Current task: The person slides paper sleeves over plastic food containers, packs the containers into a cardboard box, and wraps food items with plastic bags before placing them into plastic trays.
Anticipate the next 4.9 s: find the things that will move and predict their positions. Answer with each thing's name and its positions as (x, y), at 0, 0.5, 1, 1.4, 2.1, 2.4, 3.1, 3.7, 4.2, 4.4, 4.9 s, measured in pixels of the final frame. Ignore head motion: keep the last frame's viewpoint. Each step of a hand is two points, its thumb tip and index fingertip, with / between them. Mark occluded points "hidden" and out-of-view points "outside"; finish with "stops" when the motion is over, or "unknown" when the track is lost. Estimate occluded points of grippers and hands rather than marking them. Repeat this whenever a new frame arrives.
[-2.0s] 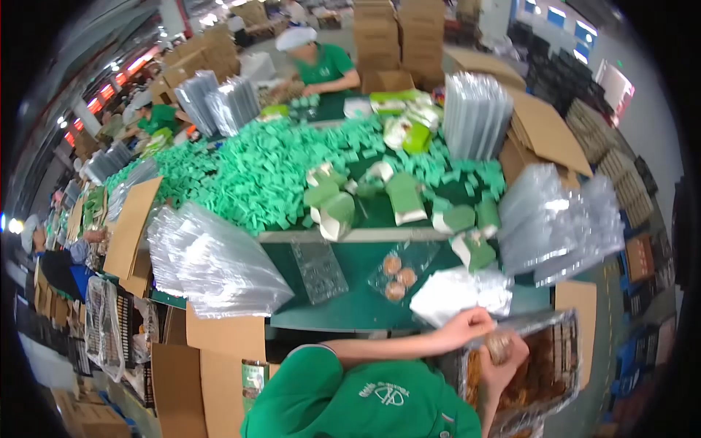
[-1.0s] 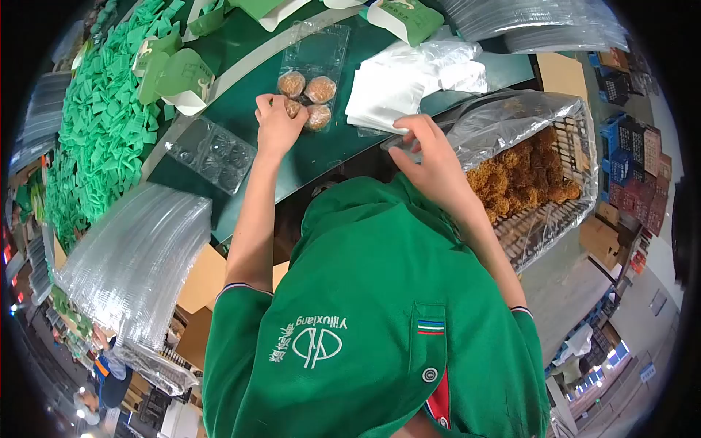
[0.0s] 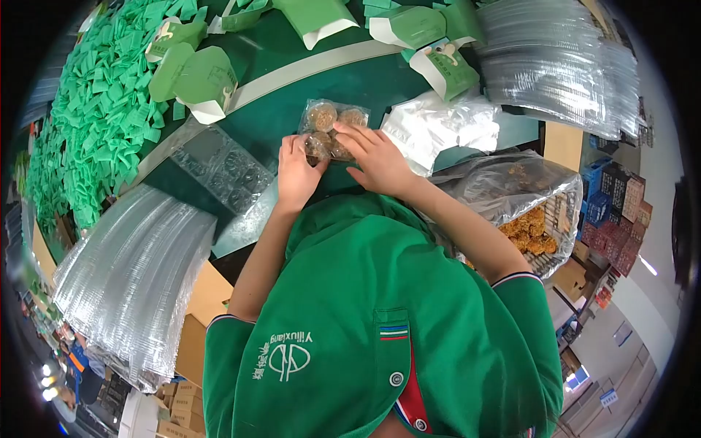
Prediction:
clear plastic tray of wrapped eggs: (333, 130) (318, 132) (323, 135) (322, 130) (360, 106) (369, 126) (382, 105) stops
plastic-wrapped brown egg: (317, 146) (309, 148) (311, 154) (301, 145) (316, 125) (339, 107) (364, 73) (351, 62) hidden hidden hidden
green paper sleeve with duck print: (315, 18) (315, 18) (315, 18) (315, 18) (315, 18) (315, 18) (315, 18) outside (371, 48) (410, 119) (409, 254)
left hand: (325, 156)/(309, 137) (313, 161)/(294, 135) (311, 132)/(307, 123) (321, 156)/(312, 148) (331, 141)/(328, 125) (335, 122)/(341, 124) (316, 32)/(300, 3) (310, 9)/outside (346, 113)/(313, 44) (358, 210)/(271, 89) (384, 262)/(363, 205)
right hand: (351, 174)/(341, 139) (335, 162)/(313, 125) (325, 163)/(310, 130) (304, 148)/(309, 118) (389, 121)/(389, 124) (398, 126)/(400, 130) (406, 113)/(406, 114) (429, 106)/(426, 103) (419, 134)/(424, 96) (470, 198)/(472, 145) (517, 328)/(504, 280)

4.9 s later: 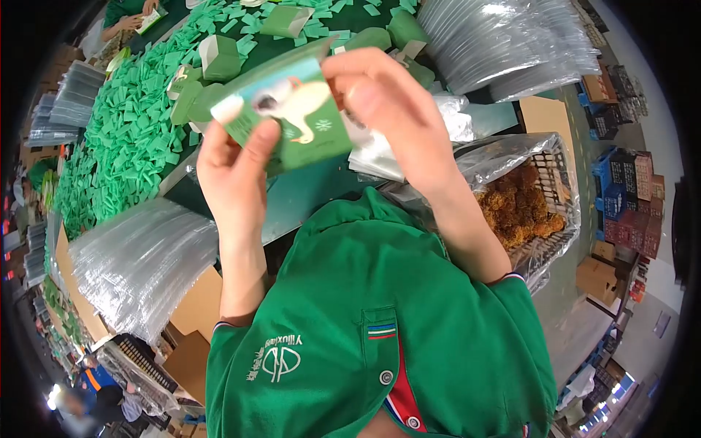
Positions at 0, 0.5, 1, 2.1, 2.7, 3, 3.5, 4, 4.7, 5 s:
clear plastic tray of wrapped eggs: (358, 120) (358, 120) (358, 120) (358, 120) (350, 112) (361, 113) (319, 115) (344, 103) (362, 137) (331, 134)
plastic-wrapped brown egg: hidden hidden hidden hidden (317, 91) (329, 94) (264, 107) (148, 95) (212, 170) hidden
green paper sleeve with duck print: (285, 113) (352, 130) (321, 157) (222, 117) (231, 152) (226, 151) (209, 157) (208, 139) (224, 169) (247, 154)
left hand: (269, 120)/(253, 91) (326, 176)/(319, 146) (259, 146)/(265, 126) (189, 129)/(209, 103) (187, 149)/(209, 140) (182, 153)/(203, 141) (163, 162)/(189, 143) (145, 147)/(177, 112) (184, 172)/(205, 87) (219, 126)/(230, 101)
right hand: (346, 98)/(328, 82) (401, 85)/(375, 76) (337, 158)/(337, 140) (297, 123)/(282, 101) (334, 111)/(358, 96) (349, 103)/(385, 104) (305, 105)/(322, 102) (314, 129)/(367, 60) (353, 189)/(395, 112) (311, 155)/(347, 123)

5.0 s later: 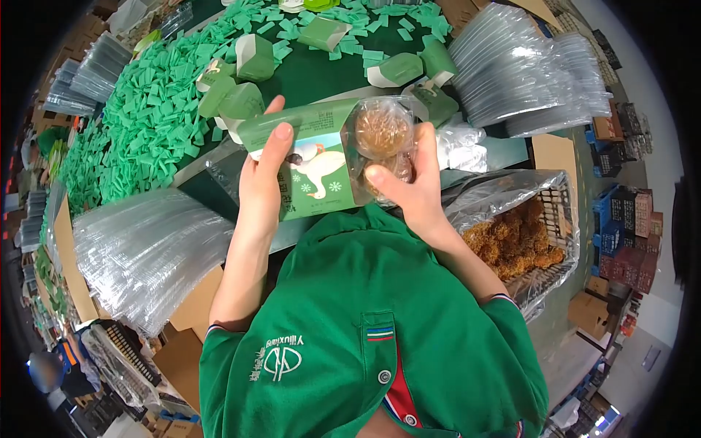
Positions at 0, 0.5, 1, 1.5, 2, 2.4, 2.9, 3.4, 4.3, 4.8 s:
clear plastic tray of wrapped eggs: (367, 151) (305, 144) (330, 217) (340, 224) (323, 252) (313, 273) (342, 278) (352, 260) (373, 261) (322, 277)
green paper sleeve with duck print: (308, 158) (250, 123) (321, 179) (335, 228) (319, 269) (307, 287) (338, 288) (349, 263) (369, 267) (309, 265)
large open cardboard box: (188, 339) (188, 339) (188, 339) (188, 339) (188, 339) (188, 339) (188, 339) (233, 363) (231, 357) (243, 363)
left hand: (285, 124)/(287, 102) (216, 142)/(246, 119) (277, 138)/(302, 137) (302, 182)/(322, 187) (291, 222)/(306, 209) (309, 281)/(304, 255) (318, 281)/(312, 246) (298, 313)/(287, 301) (236, 339)/(233, 330) (248, 321)/(245, 308)
right hand: (369, 170)/(401, 145) (362, 161)/(370, 141) (352, 120)/(347, 135) (374, 174)/(363, 183) (343, 217)/(350, 203) (341, 234)/(340, 220) (369, 241)/(372, 214) (375, 223)/(375, 203) (390, 212)/(390, 200) (336, 225)/(320, 225)

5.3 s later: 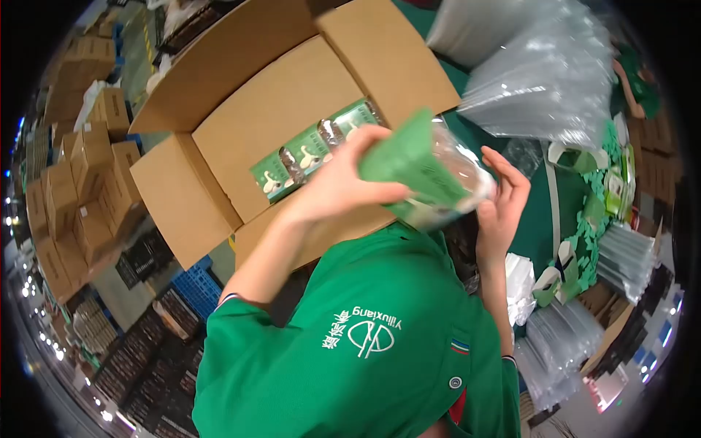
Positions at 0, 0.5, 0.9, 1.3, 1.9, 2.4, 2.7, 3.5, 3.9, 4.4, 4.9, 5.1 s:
clear plastic tray of wrapped eggs: (436, 175) (239, 197) (260, 184) (251, 206) (251, 206) (251, 206) (251, 206) (251, 206) (251, 206) hidden hidden hidden
green paper sleeve with duck print: (416, 170) (239, 197) (260, 184) (251, 207) (251, 207) (251, 207) (251, 207) (251, 207) (251, 207) hidden hidden hidden
egg pack in green duck-print sleeve: (310, 150) (310, 150) (310, 150) (310, 150) (313, 154) (314, 153) (319, 156) (315, 155) (329, 160) (414, 206) hidden hidden
empty clear plastic clamshell tray: (524, 157) (524, 157) (524, 157) (524, 157) (524, 157) (524, 157) (524, 157) (524, 157) (524, 157) (524, 157) (547, 221) (552, 274)
left hand: (405, 194)/(393, 142) (231, 200)/(233, 184) (251, 195)/(243, 169) (286, 144)/(282, 125) (333, 144)/(325, 121) (329, 146)/(321, 128) (330, 155)/(326, 131) (318, 159)/(313, 136) (327, 140)/(322, 122) (513, 209)/(523, 204) (539, 249)/(542, 248) (544, 285)/(545, 284)
right hand: (482, 194)/(502, 161) (403, 184)/(406, 160) (412, 178)/(417, 163) (586, 347)/(611, 353) (507, 266)/(507, 262) (475, 274)/(476, 272) (495, 275)/(495, 274) (460, 263)/(461, 262) (453, 256)/(454, 255) (494, 277)/(494, 277) (532, 292)/(536, 288) (555, 282)/(552, 277)

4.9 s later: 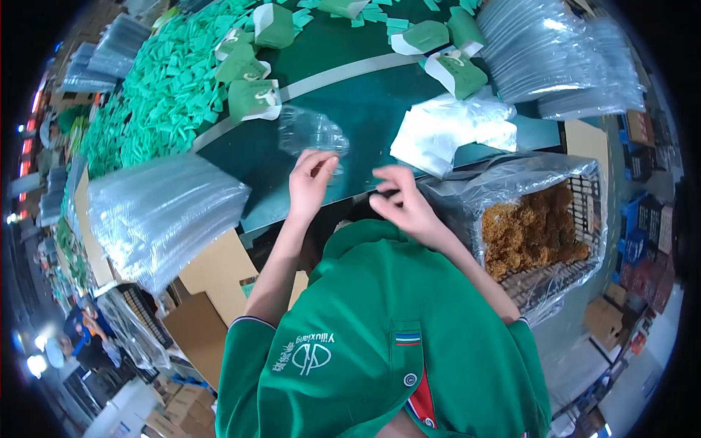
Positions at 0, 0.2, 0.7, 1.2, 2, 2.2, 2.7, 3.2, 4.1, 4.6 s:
empty clear plastic clamshell tray: (313, 136) (371, 138) (328, 160) (320, 148) (357, 118) stops
empty clear plastic clamshell tray: hidden hidden (300, 162) (249, 151) (264, 147) (273, 143) (321, 145) stops
small clear plastic bag: hidden hidden hidden hidden hidden hidden (441, 137) (443, 138) (575, 224) (575, 269)
left hand: (337, 163)/(336, 157) (365, 181)/(367, 174) (304, 154)/(321, 157) (265, 155)/(278, 156) (301, 179)/(300, 173) (308, 167)/(310, 161) (434, 160)/(440, 144) (450, 130)/(451, 119) (567, 182)/(571, 194) (572, 214)/(567, 221)
right hand: (375, 201)/(383, 176) (360, 161)/(375, 140) (338, 147)/(347, 136) (338, 136)/(341, 121) (363, 158)/(370, 176) (355, 193)/(366, 201) (510, 288)/(504, 283) (534, 301)/(530, 296) (580, 245)/(579, 220) (594, 282)/(587, 279)

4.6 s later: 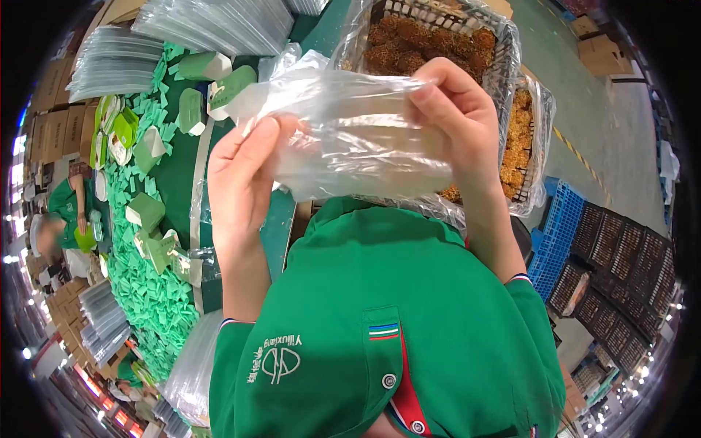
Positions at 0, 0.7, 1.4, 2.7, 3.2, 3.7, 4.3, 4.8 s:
small clear plastic bag: (353, 134) (340, 102) (320, 134) (342, 140) (363, 158) (387, 117) (405, 84) (398, 101)
brown husk-coated egg: hidden hidden hidden hidden hidden (401, 84) (401, 84) (394, 103)
left hand: (257, 129)/(287, 120) (323, 115)/(325, 125) (277, 100)/(304, 115) (329, 114)/(336, 125) (363, 128)/(363, 149) (404, 171)/(394, 169) (389, 164)/(379, 167) (386, 160)/(378, 163)
right hand: (421, 87)/(412, 98) (363, 145)/(367, 129) (376, 102)/(373, 96) (362, 135)/(367, 129) (376, 151)/(373, 137) (367, 92)/(356, 106) (392, 78)/(397, 75) (390, 106)/(394, 105)

